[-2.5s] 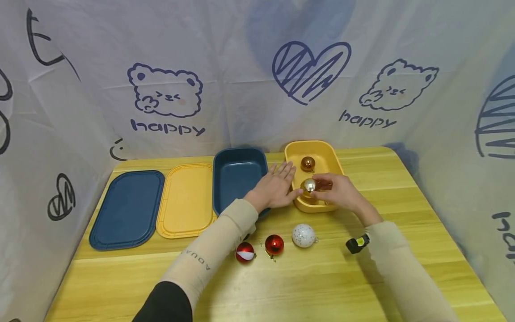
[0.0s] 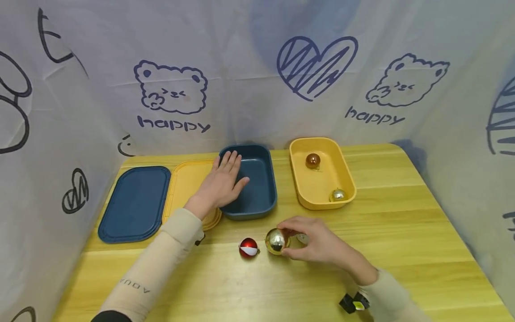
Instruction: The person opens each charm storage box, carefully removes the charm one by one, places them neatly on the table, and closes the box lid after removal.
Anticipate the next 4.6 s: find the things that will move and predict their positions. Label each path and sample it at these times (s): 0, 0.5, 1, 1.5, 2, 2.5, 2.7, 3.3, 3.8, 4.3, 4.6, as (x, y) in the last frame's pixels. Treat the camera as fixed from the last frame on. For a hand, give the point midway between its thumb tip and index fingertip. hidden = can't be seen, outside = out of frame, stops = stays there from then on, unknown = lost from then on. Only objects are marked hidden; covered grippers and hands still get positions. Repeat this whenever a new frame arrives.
large gold ball ornament: (277, 241) (262, 261) (255, 277) (251, 282) (250, 282) (250, 282) (251, 281) (252, 277) (258, 273) (251, 282) (249, 285)
left hand: (244, 167) (228, 169) unknown
right hand: (276, 238) (262, 255) (253, 271) (250, 276) (248, 274) (249, 272) (250, 272) (252, 268) (257, 263) (252, 274) (251, 277)

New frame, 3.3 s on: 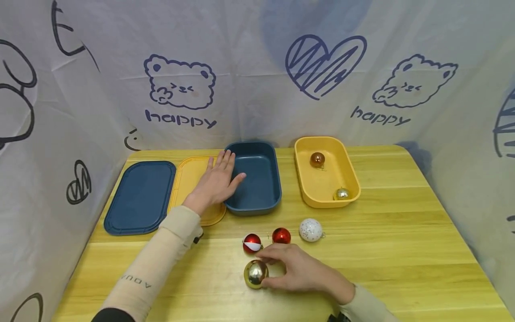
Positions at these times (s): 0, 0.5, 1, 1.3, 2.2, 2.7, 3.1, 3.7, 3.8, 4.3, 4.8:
left hand: (238, 164) (256, 165) (268, 169) unknown
right hand: (256, 264) (261, 259) (256, 270) (255, 272) (286, 233) (317, 191) (318, 175) (319, 160) (319, 159) (316, 158) (314, 160)

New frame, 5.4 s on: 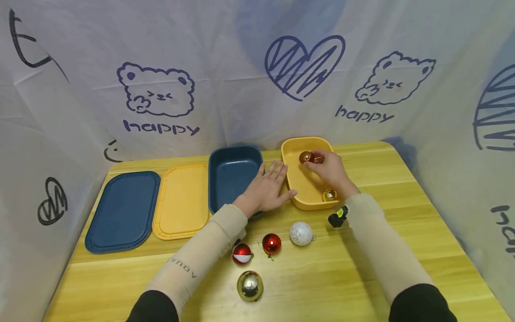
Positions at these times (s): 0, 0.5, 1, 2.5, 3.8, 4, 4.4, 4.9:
bronze ball ornament: (307, 158) (314, 168) (312, 196) (283, 276) (280, 284) stops
right hand: (304, 158) (311, 168) (310, 195) (281, 270) (278, 278) (279, 277) (301, 231) (319, 189)

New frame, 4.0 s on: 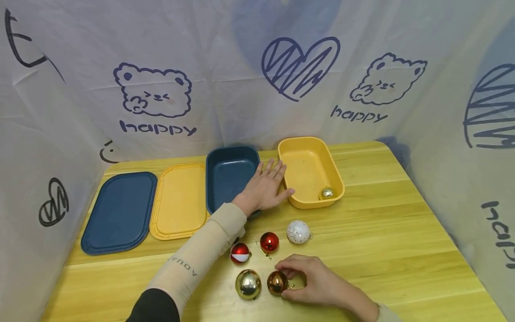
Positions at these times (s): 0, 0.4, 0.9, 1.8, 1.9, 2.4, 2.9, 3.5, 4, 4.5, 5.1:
small gold ball ornament: (327, 193) (327, 193) (327, 193) (327, 193) (327, 193) (325, 192) (320, 192) (319, 192) (314, 187) (313, 185) (316, 190)
right hand: (276, 275) (298, 229) (316, 188) (319, 187) (319, 187) (318, 186) (311, 183) (310, 186) (307, 184) (307, 183) (311, 189)

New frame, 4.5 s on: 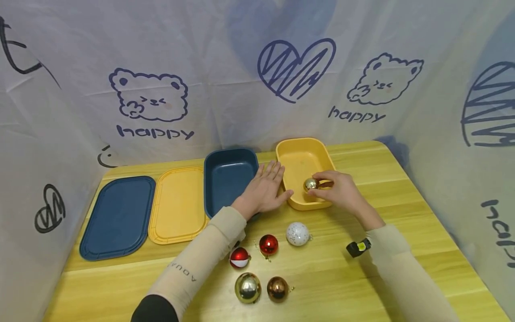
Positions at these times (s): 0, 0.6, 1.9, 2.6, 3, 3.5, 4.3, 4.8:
small gold ball ornament: (311, 186) (313, 191) (313, 258) (309, 276) (309, 276) (307, 275) stops
right hand: (305, 184) (309, 191) (308, 253) (305, 269) (305, 269) (305, 269) (306, 269) (307, 262)

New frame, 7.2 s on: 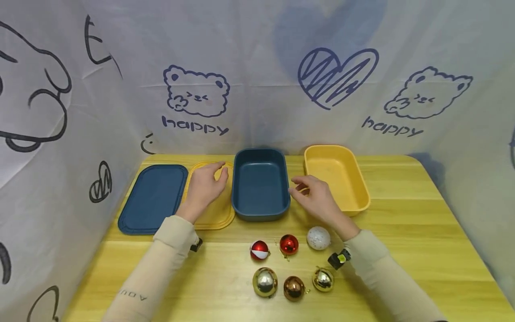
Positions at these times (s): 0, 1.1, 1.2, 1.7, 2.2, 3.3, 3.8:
dark blue box lid: (154, 199) (154, 199) (154, 199) (154, 199) (153, 200) (152, 194) (150, 188)
left hand: (226, 166) (134, 192) (130, 197) (126, 211) (127, 212) (124, 202) (121, 189)

